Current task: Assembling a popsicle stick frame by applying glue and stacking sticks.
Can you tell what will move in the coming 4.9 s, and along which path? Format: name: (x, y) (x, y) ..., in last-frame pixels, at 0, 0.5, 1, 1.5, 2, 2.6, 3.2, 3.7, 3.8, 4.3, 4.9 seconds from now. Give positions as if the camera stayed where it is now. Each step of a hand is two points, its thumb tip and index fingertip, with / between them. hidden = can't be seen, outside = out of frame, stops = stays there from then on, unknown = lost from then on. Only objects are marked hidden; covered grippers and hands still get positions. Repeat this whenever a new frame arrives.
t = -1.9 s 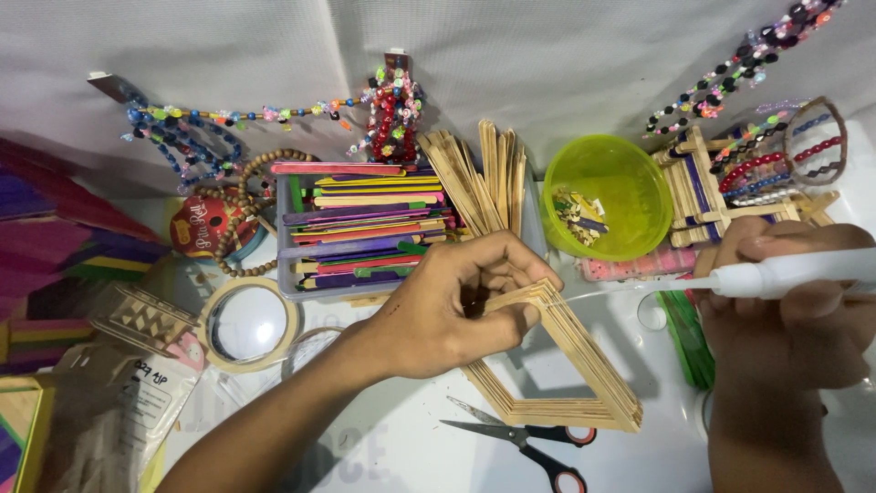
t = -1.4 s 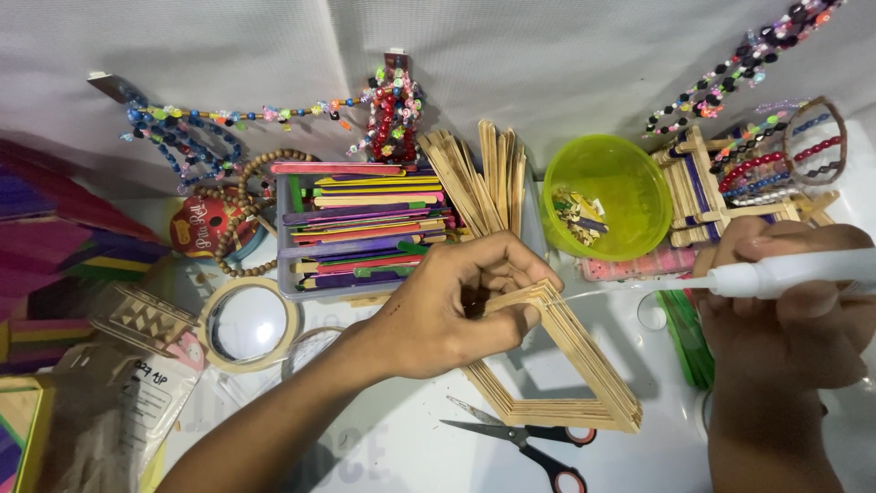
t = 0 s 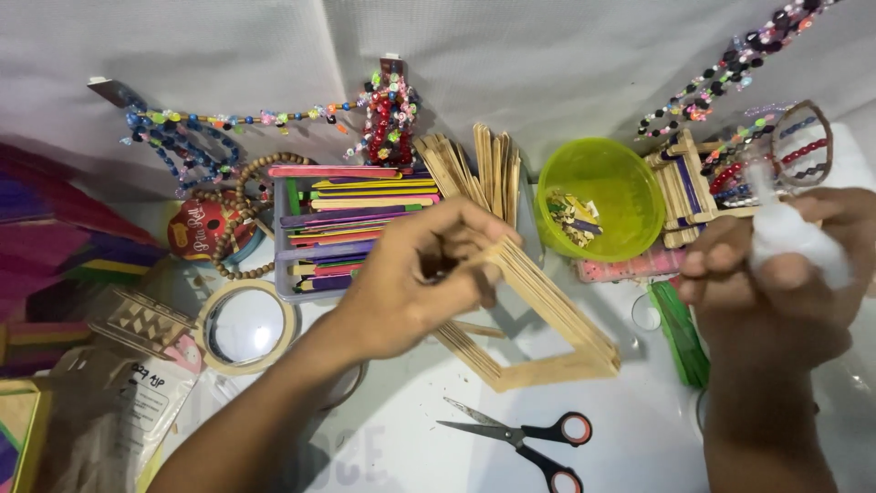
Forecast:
square popsicle stick frame: (523, 315) (504, 258) (530, 265) (526, 311) (532, 329) (500, 332) (494, 325) (490, 328) stops
white glue bottle with long nozzle: (794, 244) (650, 240) (660, 249) (598, 287) (605, 308) (754, 278) (800, 313) (768, 321) (767, 319) (770, 323) (770, 327)
left hand: (498, 278)/(509, 257) (437, 213)/(451, 184) (460, 239)/(465, 210) (539, 327)/(516, 293) (539, 346)/(531, 310) (508, 343)/(514, 308) (512, 341)/(503, 308) (507, 337)/(486, 311) (505, 339)/(484, 316) stops
right hand: (770, 264)/(798, 220) (637, 310)/(620, 238) (627, 281)/(628, 244) (549, 327)/(556, 286) (549, 352)/(564, 300) (742, 310)/(762, 255) (789, 332)/(769, 269) (742, 326)/(777, 368) (741, 332)/(767, 356) (753, 320)/(732, 281) (771, 349)/(723, 292)

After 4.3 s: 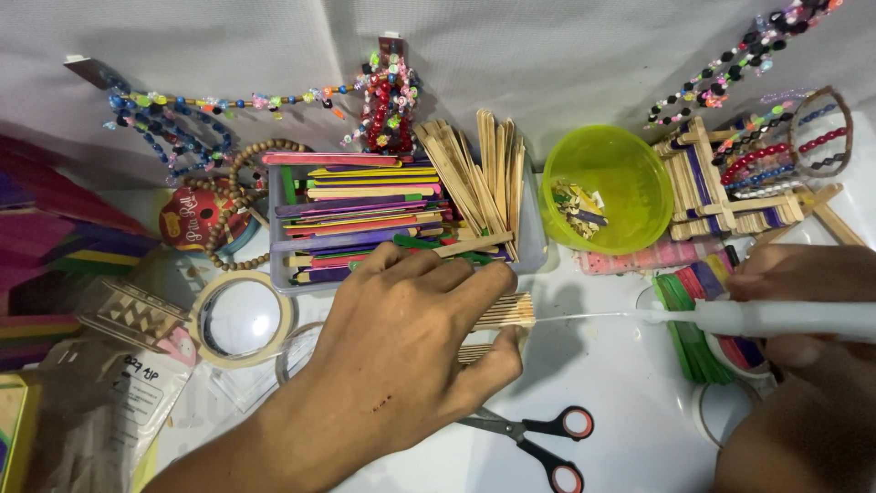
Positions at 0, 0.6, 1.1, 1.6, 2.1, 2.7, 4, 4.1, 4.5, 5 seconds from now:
square popsicle stick frame: (494, 325) (494, 325) (494, 325) (493, 326) (492, 327) (492, 328) (492, 327) (490, 328) (488, 340) (498, 374)
white glue bottle with long nozzle: (783, 318) (784, 322) (784, 323) (780, 323) (779, 324) (777, 327) (787, 322) (800, 312) (832, 243) (774, 240)
left hand: (508, 333)/(486, 313) (509, 334)/(485, 314) (510, 338)/(486, 314) (509, 338)/(485, 314) (507, 337)/(483, 316) (506, 337)/(485, 316) (508, 336)/(480, 317) (506, 338)/(481, 315) (500, 330)/(478, 295) (505, 306)/(493, 298)
right hand: (765, 314)/(744, 274) (784, 345)/(734, 285) (780, 339)/(736, 285) (777, 344)/(735, 281) (778, 344)/(725, 285) (770, 341)/(736, 284) (780, 337)/(739, 281) (785, 344)/(742, 318) outside/(830, 210) (758, 259)/(771, 225)

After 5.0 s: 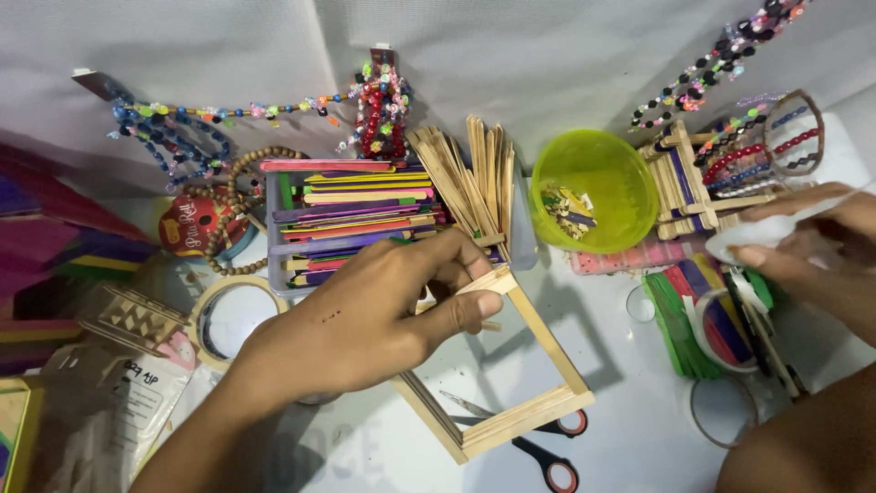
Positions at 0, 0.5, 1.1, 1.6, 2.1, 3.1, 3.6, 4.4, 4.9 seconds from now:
square popsicle stick frame: (490, 364) (504, 364) (504, 356) (525, 331) (537, 305) (398, 292) (544, 288) (558, 295) (541, 270)
white glue bottle with long nozzle: (756, 236) (659, 250) hidden hidden hidden hidden hidden hidden hidden
plain wooden popsicle stick: (489, 326) (489, 326) (489, 326) (489, 326) (489, 326) (498, 342) (631, 219) (616, 199) (683, 200)
left hand: (495, 298)/(485, 293) (499, 297)/(484, 289) (496, 296)/(482, 282) (499, 283)/(492, 268) (479, 250)/(478, 232) (486, 246)/(481, 219) (484, 245)/(481, 213) (500, 305)/(497, 303) (495, 270)/(498, 270)
right hand: (741, 255)/(752, 222) (663, 259)/(660, 239) (686, 255)/(686, 217) (635, 366)/(612, 283) (676, 408)/(630, 315) (545, 364)/(542, 362) (681, 302)/(642, 273) (686, 291)/(659, 253) (675, 257)/(721, 234)

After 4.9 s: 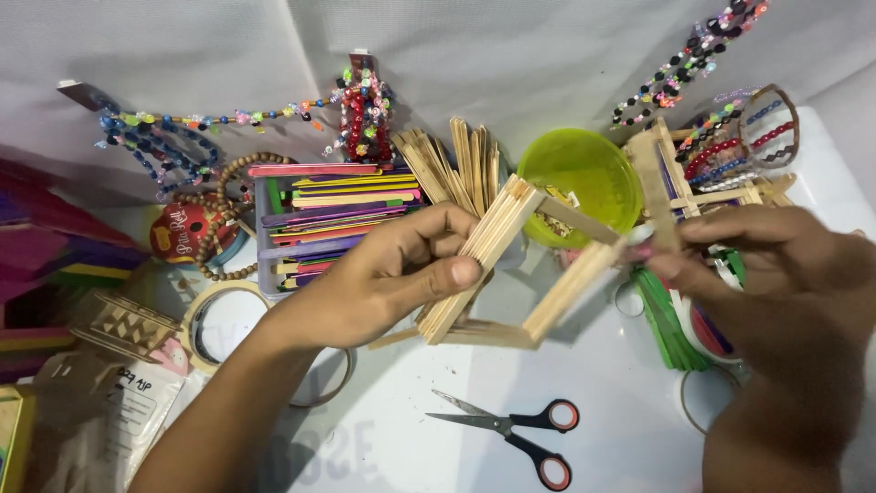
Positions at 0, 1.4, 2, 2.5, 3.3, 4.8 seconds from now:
square popsicle stick frame: (520, 266) (537, 275) (550, 291) (546, 297) (547, 292) (564, 269)
plain wooden popsicle stick: (654, 194) (581, 224) (548, 249) (547, 254) (557, 249) (580, 271)
left hand: (475, 267)/(480, 268) (486, 271)/(491, 279) (510, 266)/(517, 235) (513, 269)/(512, 248) (490, 251)/(487, 232) (501, 274)/(502, 219)
right hand: (656, 251)/(698, 228) (600, 237)/(627, 232) (592, 249)/(607, 258) (580, 256)/(604, 263) (657, 268)/(668, 259) (647, 289)/(663, 283)

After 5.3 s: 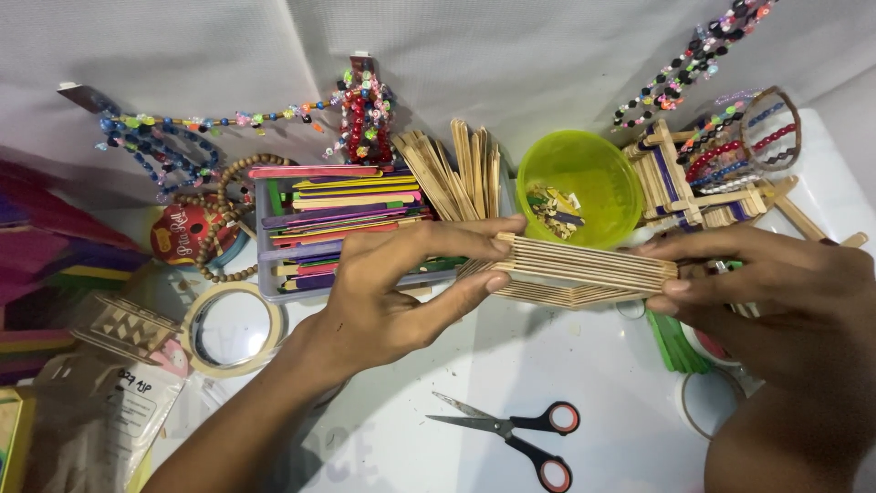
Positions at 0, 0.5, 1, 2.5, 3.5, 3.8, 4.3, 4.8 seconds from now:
plain wooden popsicle stick: (583, 279) (589, 283) (591, 289) (589, 298) (578, 300) (577, 301) (571, 310) (573, 313)
left hand: (501, 280)/(496, 257) (503, 283)/(490, 265) (496, 286)/(486, 291) (498, 301)/(498, 248) (492, 291)/(493, 245) (490, 292)/(491, 246) (490, 305)/(492, 266) (494, 300)/(496, 264)
right hand: (658, 304)/(667, 286) (667, 303)/(669, 292) (663, 298)/(692, 271) (662, 321)/(684, 262) (658, 326)/(669, 269) (657, 328)/(668, 268) (650, 333)/(660, 273) (665, 346)/(661, 328)

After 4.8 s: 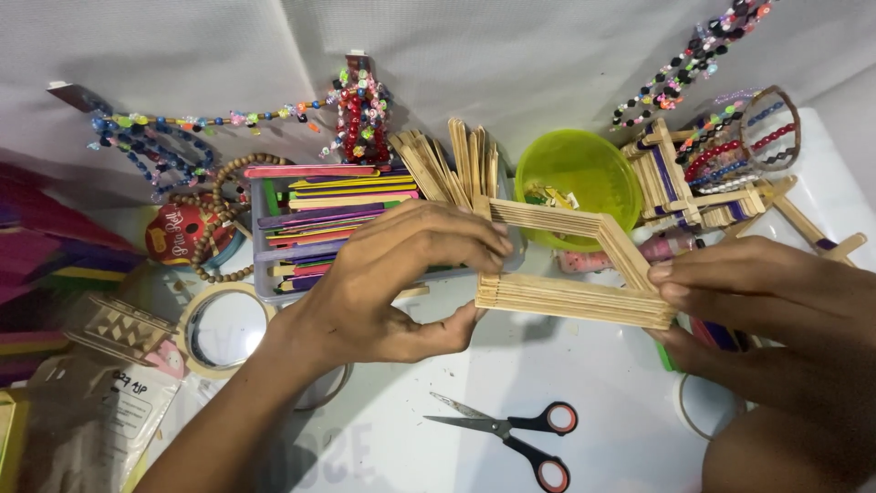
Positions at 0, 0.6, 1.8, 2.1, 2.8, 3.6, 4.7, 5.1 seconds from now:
square popsicle stick frame: (564, 266) (559, 271) (561, 273) (564, 274) (563, 283) (551, 284) (521, 294) (526, 305)
plain wooden popsicle stick: (572, 315) (566, 316) (567, 323) (569, 324) (573, 323) (555, 291) (540, 281) (545, 300)
left hand: (492, 303)/(494, 266) (483, 298)/(486, 274) (487, 307)/(490, 283) (488, 307)/(491, 282) (494, 314)/(492, 278) (472, 277)/(472, 244) (473, 269)/(472, 247) (475, 289)/(480, 258)
right hand: (664, 347)/(660, 330) (647, 331)/(667, 282) (646, 337)/(658, 295) (656, 336)/(668, 297) (649, 332)/(666, 290) (636, 326)/(640, 270) (679, 267)/(678, 242) (655, 259)/(658, 237)

